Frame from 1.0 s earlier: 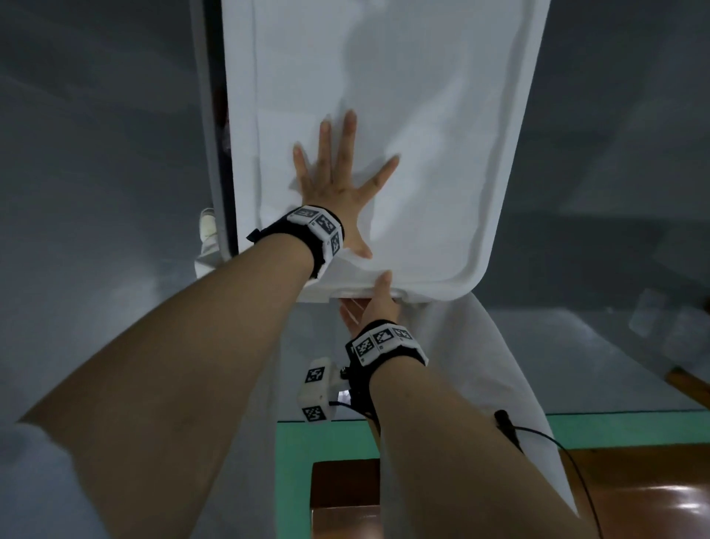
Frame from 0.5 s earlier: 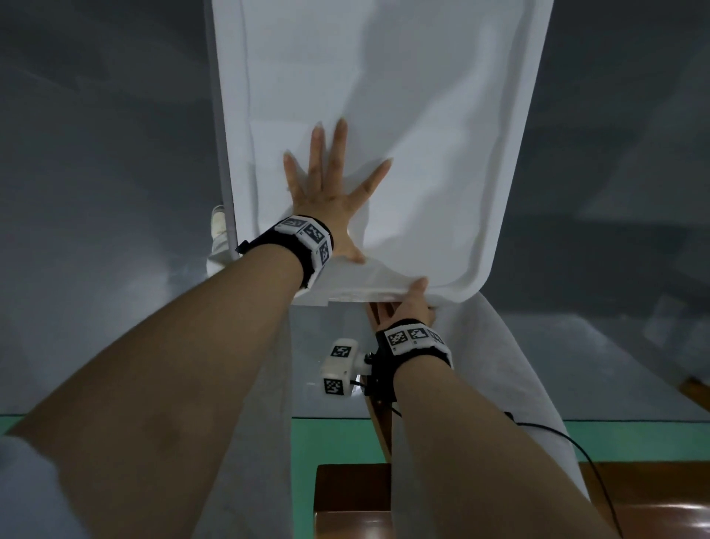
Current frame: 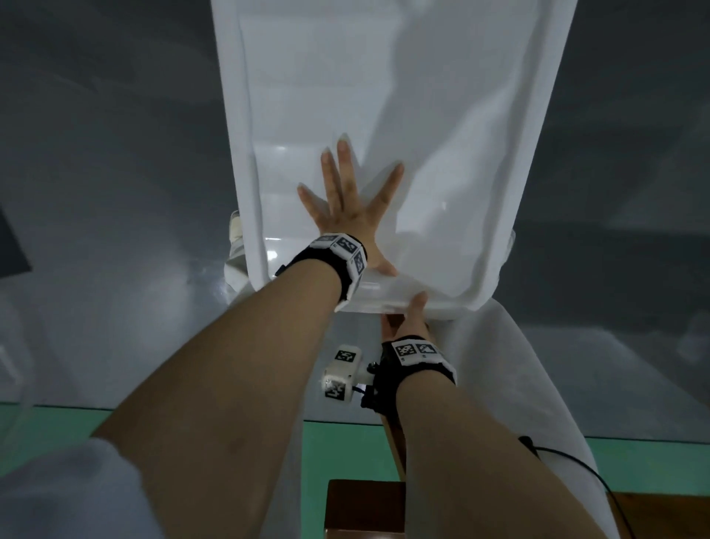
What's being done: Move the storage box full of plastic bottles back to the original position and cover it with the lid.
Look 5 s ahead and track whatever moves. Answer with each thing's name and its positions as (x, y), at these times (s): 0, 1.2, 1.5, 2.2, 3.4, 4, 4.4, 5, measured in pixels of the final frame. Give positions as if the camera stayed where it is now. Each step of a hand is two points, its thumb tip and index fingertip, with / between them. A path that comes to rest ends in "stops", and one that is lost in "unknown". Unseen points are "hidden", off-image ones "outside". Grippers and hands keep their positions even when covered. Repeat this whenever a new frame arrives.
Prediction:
white plastic storage box lid: (383, 128) (388, 130) (394, 128) (395, 128) (395, 125) (389, 81) (379, 85) (380, 81)
left hand: (403, 276)/(396, 156) (391, 270)/(409, 145) (388, 263)/(412, 137) (385, 262)/(412, 138) (382, 258)/(411, 142) (380, 180)/(421, 12) (368, 143)/(417, 16) (370, 117)/(419, 16)
right hand: (418, 286)/(404, 300) (411, 284)/(399, 292) (413, 280)/(398, 297) (413, 279)/(412, 290) (379, 278)/(373, 290) (461, 37)/(446, 60) outside outside

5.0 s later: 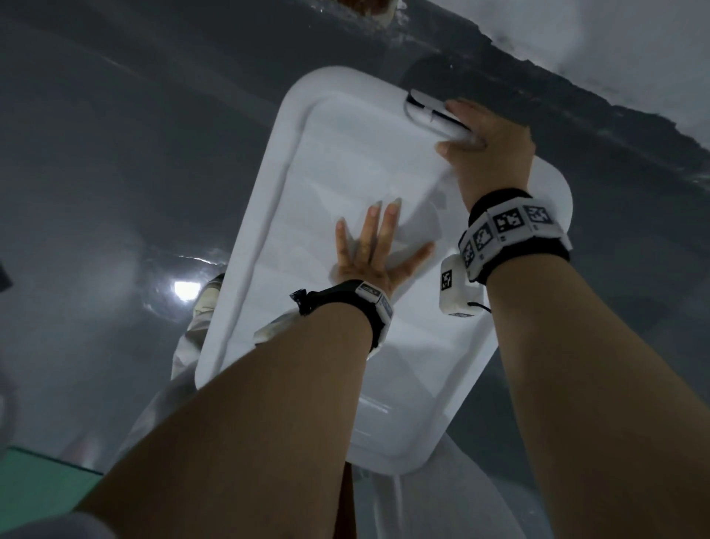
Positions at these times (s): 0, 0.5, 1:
white plastic storage box lid: (383, 264) (382, 269) (377, 288)
left hand: (365, 287)/(431, 232) (365, 294)/(430, 235) (362, 336)/(389, 279)
right hand: (433, 143)/(442, 101) (452, 139)/(452, 111) (460, 258)/(461, 234)

